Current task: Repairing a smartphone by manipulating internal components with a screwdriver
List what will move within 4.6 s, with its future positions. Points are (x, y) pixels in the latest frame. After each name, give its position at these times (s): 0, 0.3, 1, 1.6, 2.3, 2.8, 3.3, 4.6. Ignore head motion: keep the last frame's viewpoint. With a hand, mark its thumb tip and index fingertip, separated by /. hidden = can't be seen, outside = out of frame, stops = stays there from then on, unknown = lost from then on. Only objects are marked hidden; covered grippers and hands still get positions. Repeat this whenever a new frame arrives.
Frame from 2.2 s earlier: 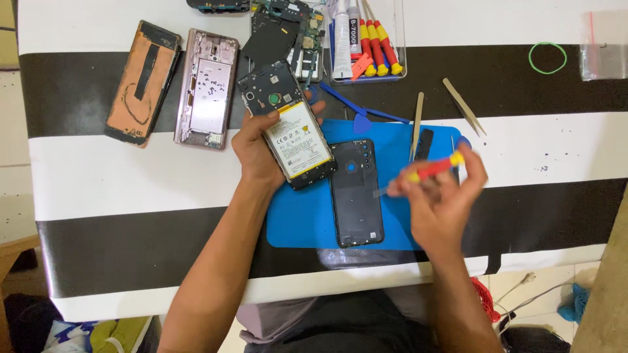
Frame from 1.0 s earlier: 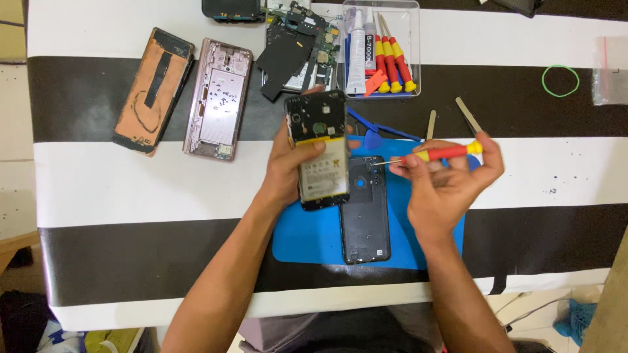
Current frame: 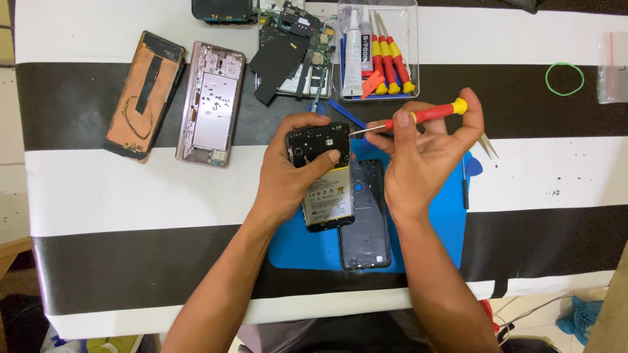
red and yellow screwdriver: (416, 118) (411, 119) (406, 121) (400, 118) (400, 118) (403, 120) (411, 127) (400, 143)
right hand: (404, 110)/(460, 92) (401, 112)/(457, 95) (397, 119)/(455, 96) (390, 120)/(447, 92) (391, 122)/(446, 89) (391, 123)/(453, 90) (390, 128)/(468, 104) (380, 141)/(458, 134)

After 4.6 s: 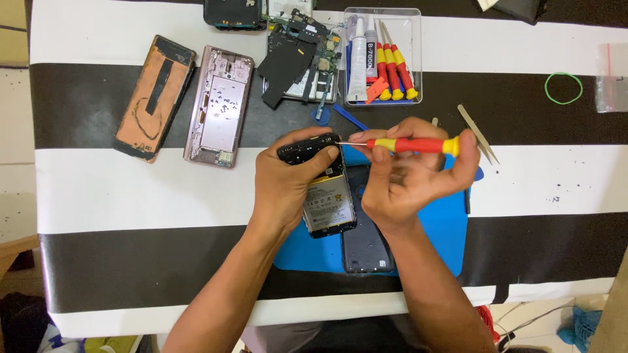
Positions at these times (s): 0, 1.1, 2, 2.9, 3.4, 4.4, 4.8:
opened smartphone with exposed battery: (321, 185) (320, 189) (328, 197) (328, 200) (329, 202) (324, 205) (317, 191)
red and yellow screwdriver: (404, 145) (393, 171) (394, 169) (392, 174) (390, 166) (288, 130) (288, 130)
left hand: (337, 149)/(329, 132) (336, 153)/(332, 135) (345, 158)/(341, 142) (350, 165)/(339, 144) (351, 166)/(339, 146) (345, 168)/(334, 148) (323, 153)/(308, 129)
right hand: (385, 143)/(461, 136) (388, 173)/(435, 186) (379, 195)/(437, 180) (376, 175)/(415, 175) (368, 177)/(417, 169) (361, 147)/(352, 146) (341, 183)/(333, 181)

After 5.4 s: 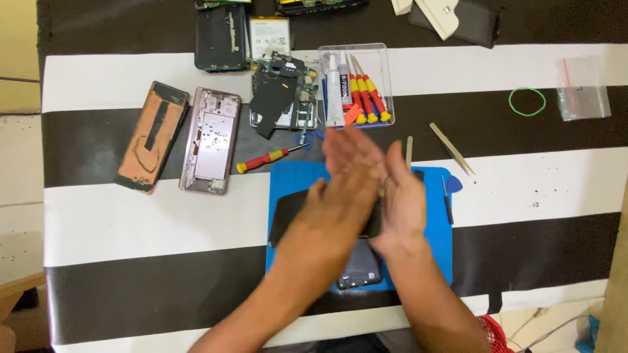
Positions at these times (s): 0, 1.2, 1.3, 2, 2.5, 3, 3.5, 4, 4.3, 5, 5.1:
opened smartphone with exposed battery: (324, 216) (309, 181) (311, 206) (284, 184) (280, 177) (285, 177) (271, 157) (245, 147) (226, 144) (213, 145) (216, 145)
red and yellow screwdriver: (271, 157) (271, 157) (271, 157) (271, 157) (271, 157) (271, 157) (271, 157) (271, 157) (271, 157) (257, 137) (255, 134)
left hand: (337, 225)/(377, 174) (319, 185)/(320, 143) (350, 208)/(362, 173) (286, 161)/(275, 123) (273, 151)/(274, 119) (277, 153)/(281, 120) (239, 137)/(299, 135) (210, 136)/(265, 117) (188, 131)/(231, 108) (179, 141)/(231, 110) (184, 144)/(238, 113)
right hand: (397, 142)/(344, 128) (384, 144)/(338, 142) (376, 147)/(326, 137) (380, 170)/(358, 158) (378, 244)/(350, 224) (366, 233)/(356, 217) (314, 203)/(307, 194) (306, 194)/(302, 179) (305, 176)/(304, 174) (280, 154)/(268, 150) (292, 142)/(276, 126)

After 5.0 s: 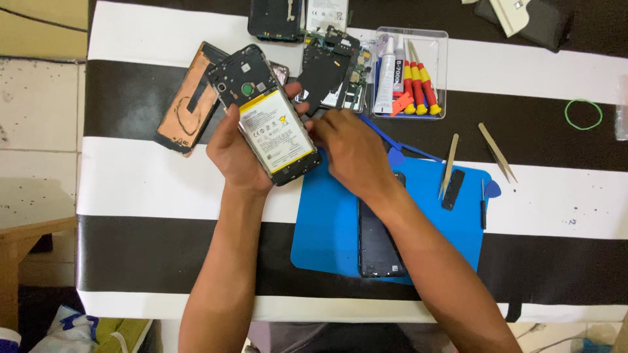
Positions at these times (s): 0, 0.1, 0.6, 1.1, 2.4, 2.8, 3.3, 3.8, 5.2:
opened smartphone with exposed battery: (264, 116) (267, 117) (316, 142) (327, 140) (334, 141) (335, 141) (335, 142) (336, 142) (349, 153)
red and yellow screwdriver: (324, 112) (323, 109) (454, 234) (428, 223) (438, 234) (435, 232) (433, 232) (434, 232) (478, 156)
black phone back cover: (381, 233) (381, 233) (381, 233) (390, 223) (395, 204) stops
left hand: (234, 107)/(285, 82) (238, 111)/(291, 86) (311, 138)/(325, 110) (328, 134)/(341, 111) (331, 139)/(351, 119) (333, 139)/(349, 121) (334, 138)/(346, 122) (335, 139)/(348, 122) (351, 147)/(363, 128)
right hand: (323, 135)/(311, 129) (341, 124)/(327, 105) (432, 235)/(434, 209) (405, 215)/(408, 216) (420, 237)/(473, 210) (418, 235)/(467, 206) (416, 234)/(463, 205) (418, 234)/(466, 205) (450, 153)/(530, 128)

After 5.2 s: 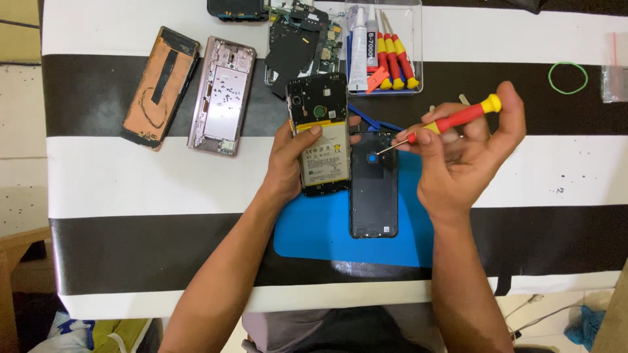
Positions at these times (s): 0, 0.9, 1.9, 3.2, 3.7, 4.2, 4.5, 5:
opened smartphone with exposed battery: (321, 134) (338, 153) (338, 153) (292, 125) stops
red and yellow screwdriver: (444, 125) (435, 123) (428, 122) (387, 143) (383, 143) (380, 145) (378, 146) (377, 150)
left hand: (321, 128)/(334, 107) (348, 141)/(342, 136) (349, 141)/(345, 135) (291, 104)/(291, 98) (294, 107)/(289, 95) stops
right hand: (424, 127)/(503, 92) (420, 120)/(492, 101) (409, 119)/(480, 99) (368, 147)/(421, 117) (366, 147)/(422, 114) (363, 151)/(416, 116) (362, 150)/(416, 115) (358, 157)/(415, 124)

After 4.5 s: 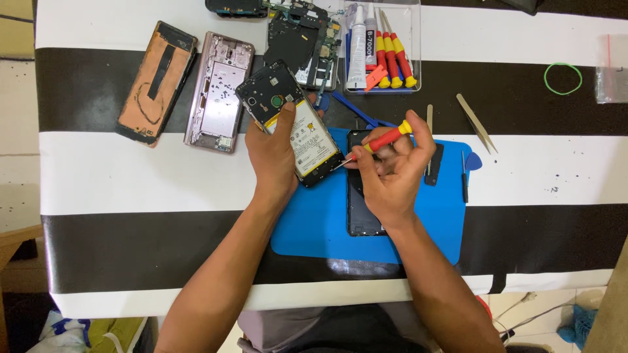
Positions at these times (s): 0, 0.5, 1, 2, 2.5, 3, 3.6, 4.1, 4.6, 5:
opened smartphone with exposed battery: (290, 125) (289, 124) (287, 124) (287, 125) (286, 125) (285, 124) (301, 131) stops
red and yellow screwdriver: (377, 144) (375, 148) (373, 158) (377, 161) (385, 156) (393, 154) (415, 205) (373, 183) (363, 181) (347, 179)
left hand: (291, 104)/(287, 92) (289, 103)/(284, 92) (286, 101)/(283, 92) (283, 102)/(280, 94) (282, 101)/(279, 93) (282, 98)/(277, 92) (302, 109)/(299, 99) (307, 114)/(302, 106) stops
right hand: (361, 148)/(414, 114) (356, 155)/(413, 122) (354, 161)/(412, 136) (356, 164)/(415, 151) (368, 159)/(434, 138) (375, 157)/(441, 131) (400, 203)/(453, 200) (355, 186)/(412, 169) (346, 183)/(402, 166) (335, 182)/(375, 156)

